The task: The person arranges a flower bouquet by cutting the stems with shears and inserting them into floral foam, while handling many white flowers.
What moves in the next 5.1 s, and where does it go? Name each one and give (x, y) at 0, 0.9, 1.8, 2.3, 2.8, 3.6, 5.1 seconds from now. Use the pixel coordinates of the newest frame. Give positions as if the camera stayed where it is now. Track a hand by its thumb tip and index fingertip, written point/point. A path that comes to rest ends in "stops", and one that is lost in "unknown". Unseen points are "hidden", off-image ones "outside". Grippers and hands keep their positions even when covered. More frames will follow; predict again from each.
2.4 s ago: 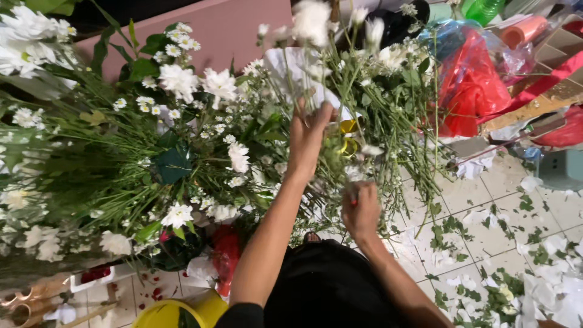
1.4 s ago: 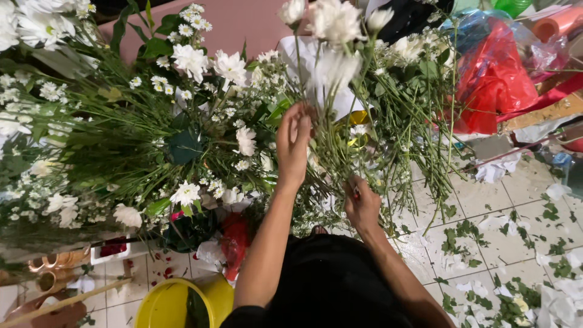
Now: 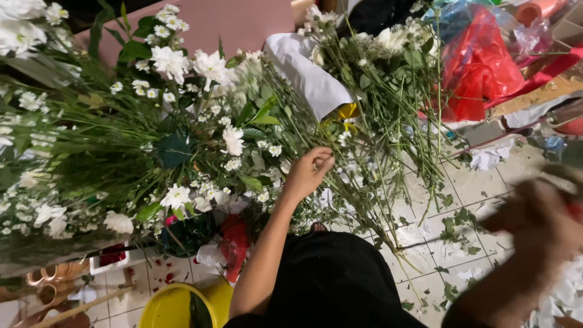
red-handled cutting knife: (567, 199) (468, 320) (349, 145) (397, 177) (522, 247) (324, 151) (370, 173)
bunch of white chrysanthemum stems: (273, 117) (273, 117) (273, 117) (273, 117) (273, 117) (278, 126) (256, 114)
thin stem with small white flowers: hidden hidden (309, 108) (337, 97) (556, 249) hidden hidden
left hand: (333, 162)/(333, 152) (321, 154)/(312, 142) (299, 164)/(297, 158) (332, 126)/(325, 112) (316, 136)/(298, 137) (305, 159)/(301, 155) (325, 127)/(333, 154)
right hand: (513, 184)/(531, 172) (474, 297)/(482, 305) (339, 149)/(342, 136) (380, 165)/(386, 165) (537, 224)/(535, 225) (315, 151)/(319, 147) (361, 179)/(350, 172)

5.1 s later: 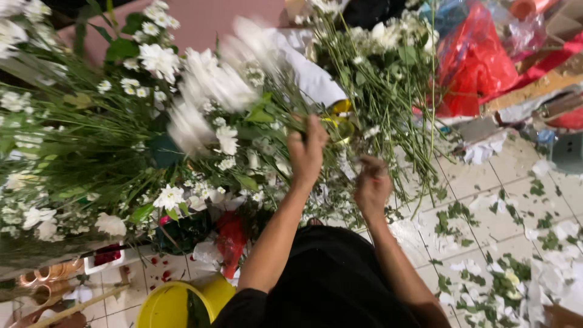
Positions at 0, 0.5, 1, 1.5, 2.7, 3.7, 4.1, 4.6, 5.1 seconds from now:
red-handled cutting knife: (366, 167) (346, 184) (320, 207) (373, 174) (265, 213) (335, 182) (254, 209) (271, 222) (277, 219)
bunch of white chrysanthemum stems: (251, 108) (135, 213) (200, 124) (256, 136) (114, 254) (35, 292) (150, 89) (167, 65) (171, 56)
left hand: (321, 120)/(329, 147) (236, 137)/(257, 136) (263, 185)/(265, 170) (245, 202)/(247, 193) (197, 236)/(186, 226) (105, 238)/(114, 232) (154, 126)/(155, 128) (176, 98)/(179, 101) (171, 100)/(170, 108)
right hand: (357, 173)/(345, 166) (360, 179)/(347, 196) (294, 212)/(304, 221) (366, 154)/(364, 169) (246, 221)/(251, 230) (339, 182)/(331, 182) (248, 215)/(245, 208) (263, 226)/(260, 221) (266, 222)/(263, 219)

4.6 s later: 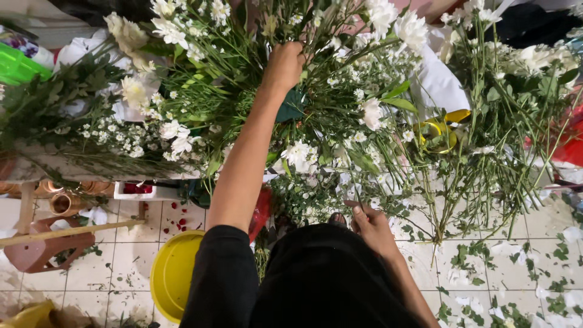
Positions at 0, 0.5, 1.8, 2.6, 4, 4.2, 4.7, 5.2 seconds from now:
red-handled cutting knife: (361, 207) (366, 205) (371, 202) (374, 204) (371, 206) (360, 204) stops
bunch of white chrysanthemum stems: (314, 18) (321, 11) (309, 24) (310, 20) (211, 99) (180, 34) (196, 46) (196, 43)
left hand: (307, 56)/(306, 59) (298, 56)/(294, 64) (294, 67)/(294, 65) (291, 79)/(284, 65) (269, 104)/(268, 103) (246, 74)/(240, 74) (248, 72)/(245, 73) (253, 78)/(251, 79)
right hand: (355, 208)/(345, 202) (357, 205)/(347, 201) (362, 196)/(351, 196) (363, 199)/(352, 197) (355, 199)/(346, 195) (343, 198)/(338, 198) stops

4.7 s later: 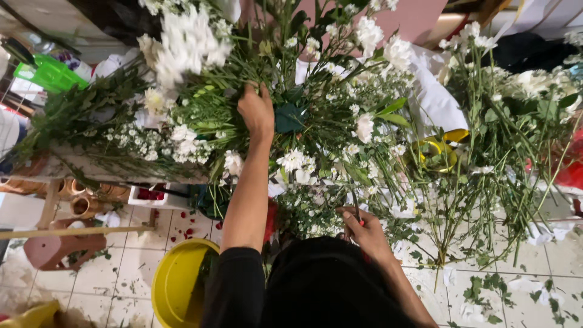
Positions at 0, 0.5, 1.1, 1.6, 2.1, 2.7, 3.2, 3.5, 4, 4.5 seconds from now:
red-handled cutting knife: (360, 220) (359, 217) (359, 215) (348, 185) (254, 46) (248, 40) (251, 39) (239, 55) (377, 187) hidden
bunch of white chrysanthemum stems: (214, 62) (215, 60) (218, 66) (208, 66) (214, 56) (205, 54) (205, 56) (202, 55) (213, 72) (213, 72)
left hand: (259, 86)/(257, 87) (264, 92)/(262, 93) (272, 93)/(265, 99) (202, 69)/(207, 84) (212, 85)/(194, 75) (189, 55)/(192, 53) (206, 50)/(158, 24) (205, 45)/(157, 11) (273, 67)/(271, 43) (350, 158)/(351, 132)
right hand: (344, 212)/(336, 209) (343, 210)/(337, 207) (342, 212)/(334, 210) (326, 183)/(327, 196) (239, 49)/(235, 29) (238, 46)/(237, 27) (232, 38)/(228, 18) (226, 61)/(215, 47) (345, 163)/(342, 163) (423, 155)/(428, 155)

